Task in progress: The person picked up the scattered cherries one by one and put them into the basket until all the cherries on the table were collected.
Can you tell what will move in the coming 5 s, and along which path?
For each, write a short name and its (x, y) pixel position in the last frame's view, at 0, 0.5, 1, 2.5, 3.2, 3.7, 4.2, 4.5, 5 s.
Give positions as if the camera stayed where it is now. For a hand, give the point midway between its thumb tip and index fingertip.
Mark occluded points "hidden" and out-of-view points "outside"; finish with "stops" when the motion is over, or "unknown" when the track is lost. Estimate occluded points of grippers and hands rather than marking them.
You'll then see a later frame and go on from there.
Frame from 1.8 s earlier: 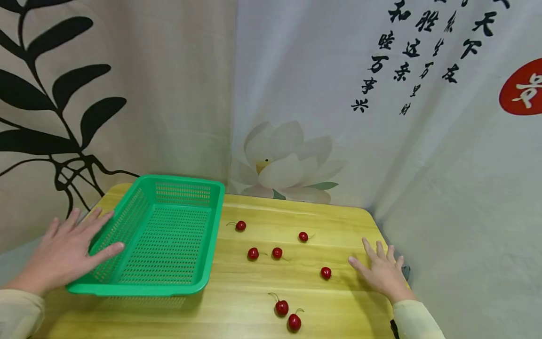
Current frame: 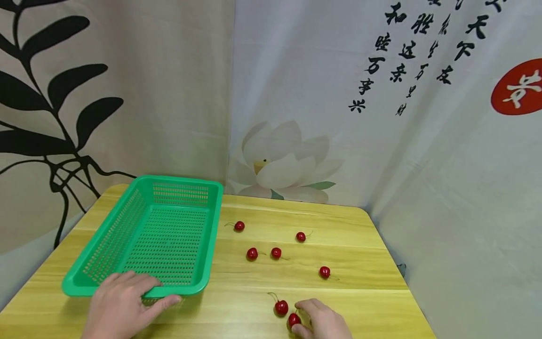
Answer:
red cherry: (294, 321) (293, 318) (295, 316) (310, 297) (312, 280) (311, 271) (307, 259) (301, 247) (274, 230)
right hand: (290, 318) (286, 319) (288, 319) (301, 298) (303, 280) (304, 270) (300, 257) (293, 246) (266, 231)

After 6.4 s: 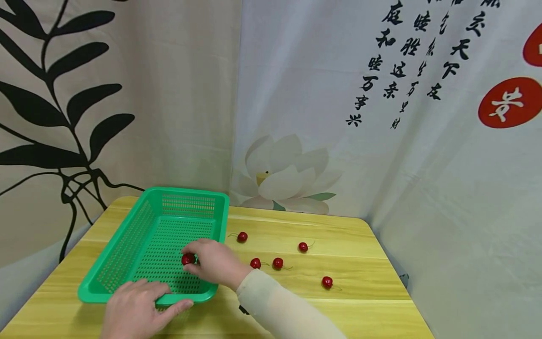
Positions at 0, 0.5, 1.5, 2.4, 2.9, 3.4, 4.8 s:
red cherry: (188, 259) (184, 269) hidden hidden hidden hidden (198, 281)
right hand: (179, 262) (175, 271) (188, 276) (188, 277) (177, 278) (169, 260) (264, 276)

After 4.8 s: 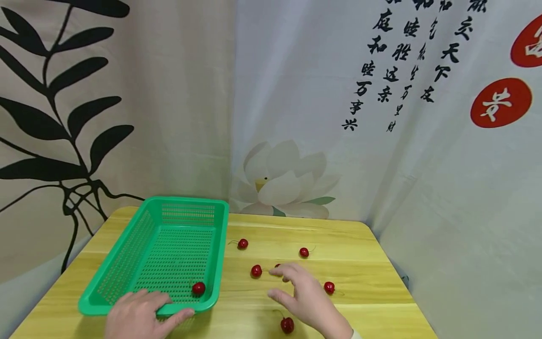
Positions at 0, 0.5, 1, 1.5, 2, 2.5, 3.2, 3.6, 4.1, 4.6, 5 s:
red cherry: (287, 325) (287, 325) (287, 323) (287, 324) (286, 324) (286, 323) (286, 324) (286, 323) (287, 321) (292, 311) (295, 303)
right hand: (265, 281) (272, 319) (278, 322) (281, 326) (279, 328) (280, 329) (279, 329) (278, 329) (281, 326) (285, 316) (287, 306)

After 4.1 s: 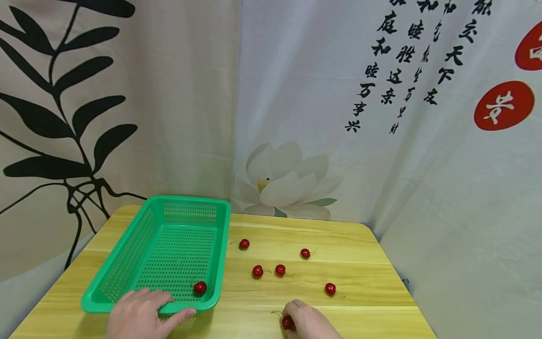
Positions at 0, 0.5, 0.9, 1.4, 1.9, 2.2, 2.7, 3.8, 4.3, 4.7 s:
red cherry: (288, 322) (293, 312) (296, 304) (303, 294) (309, 288) (312, 285) (317, 281) (321, 261) (301, 242) (286, 237)
right hand: (282, 327) (285, 317) (288, 306) (295, 293) (304, 286) (308, 283) (313, 278) (319, 259) (298, 241) (283, 236)

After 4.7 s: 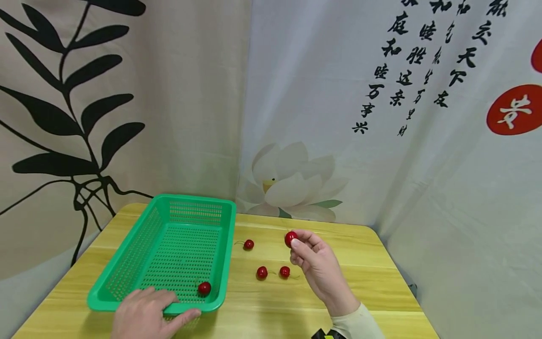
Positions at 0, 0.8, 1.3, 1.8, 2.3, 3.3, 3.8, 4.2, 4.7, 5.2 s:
red cherry: (291, 239) (251, 240) (219, 250) (193, 267) (188, 276) (189, 284) (192, 286) stops
right hand: (288, 238) (246, 241) (211, 253) (185, 270) (180, 280) (183, 287) (181, 286) (179, 274) (237, 251) (319, 277)

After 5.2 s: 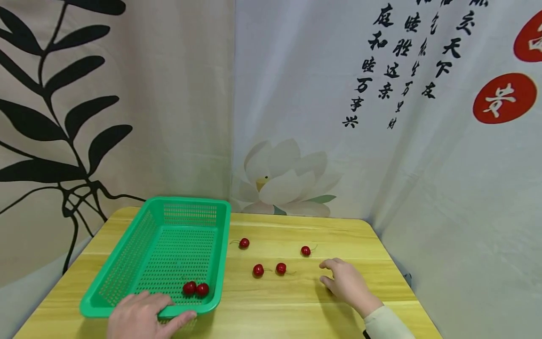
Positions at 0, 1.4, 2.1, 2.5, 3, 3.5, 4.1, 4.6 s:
red cherry: hidden (330, 284) (331, 281) (329, 272) (309, 258) (270, 239) (220, 242) (192, 274)
right hand: (315, 272) (322, 288) (322, 281) (319, 274) (298, 260) (261, 240) (212, 243) (182, 277)

